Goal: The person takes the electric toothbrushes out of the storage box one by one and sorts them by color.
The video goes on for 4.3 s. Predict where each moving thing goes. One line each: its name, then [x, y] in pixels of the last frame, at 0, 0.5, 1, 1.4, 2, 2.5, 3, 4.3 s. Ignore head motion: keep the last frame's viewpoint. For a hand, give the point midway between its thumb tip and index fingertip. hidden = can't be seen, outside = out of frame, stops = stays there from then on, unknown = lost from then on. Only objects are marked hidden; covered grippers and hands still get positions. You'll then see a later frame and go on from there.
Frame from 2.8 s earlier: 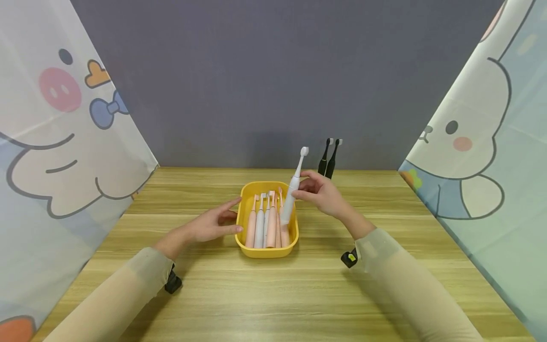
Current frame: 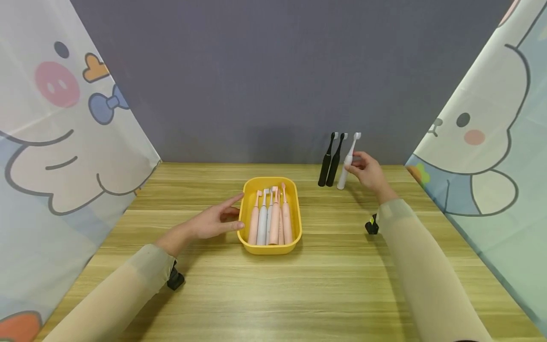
right hand: [352, 159] [350, 158] [349, 158] [350, 158] [349, 159] [349, 161] [349, 162] [343, 193]

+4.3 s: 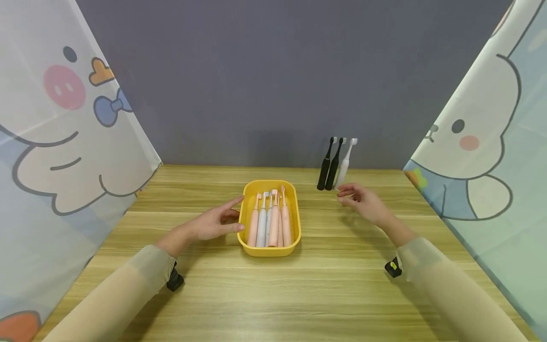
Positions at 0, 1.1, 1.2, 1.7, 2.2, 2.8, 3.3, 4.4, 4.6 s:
right hand: [341, 196] [272, 190] [269, 190] [263, 190] [259, 203] [255, 206] [254, 202] [254, 197] [255, 202]

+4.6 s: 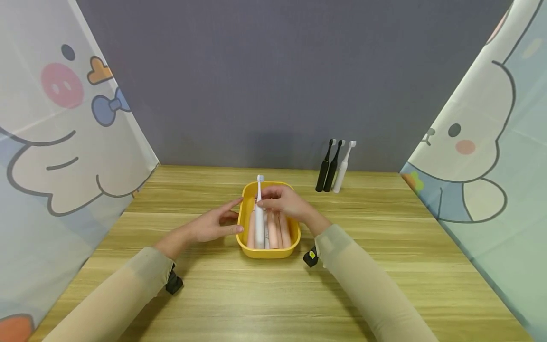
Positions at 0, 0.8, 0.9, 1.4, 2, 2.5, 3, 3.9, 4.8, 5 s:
white electric toothbrush: [260, 213] [258, 212] [257, 212] [256, 212] [266, 199] [294, 178] [323, 180] [363, 182] [361, 173] [360, 172]
right hand: [255, 203] [256, 220] [256, 222] [254, 224] [264, 207] [292, 185] [322, 188] [363, 186] [363, 175] [363, 174]

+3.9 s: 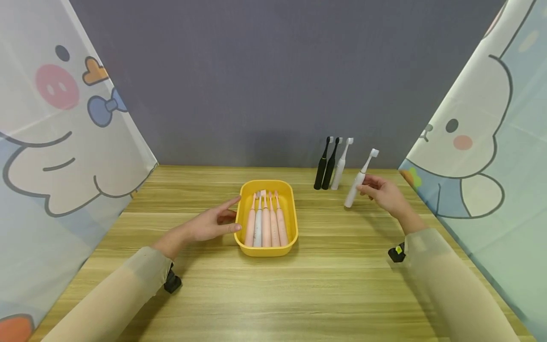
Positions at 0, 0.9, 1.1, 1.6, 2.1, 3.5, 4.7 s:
white electric toothbrush: [360, 180] [358, 170] [357, 169] [354, 166] stops
right hand: [361, 183] [361, 173] [361, 171] [357, 168] [355, 168] [353, 168] [357, 186]

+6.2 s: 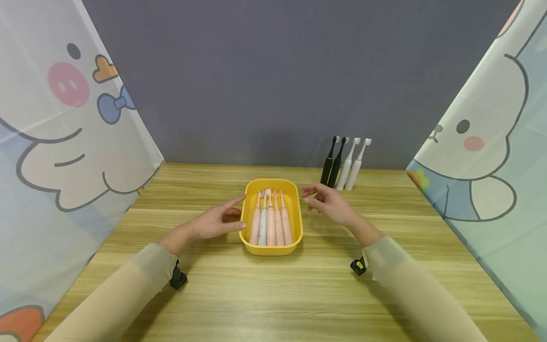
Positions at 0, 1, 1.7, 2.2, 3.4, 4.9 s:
right hand: [304, 197] [267, 185] [261, 194] [260, 203] [255, 204] [254, 200]

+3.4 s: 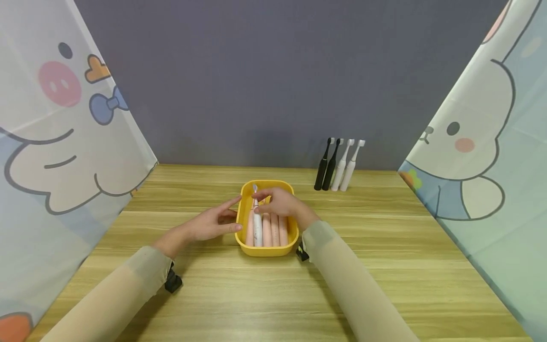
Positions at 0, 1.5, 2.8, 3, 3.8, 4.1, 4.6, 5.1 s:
white electric toothbrush: [257, 217] [255, 210] [257, 211] [259, 208] [282, 186] [295, 178] [318, 177] [342, 183]
right hand: [250, 206] [250, 201] [252, 217] [255, 214] [280, 186] [294, 179] [316, 177] [343, 183]

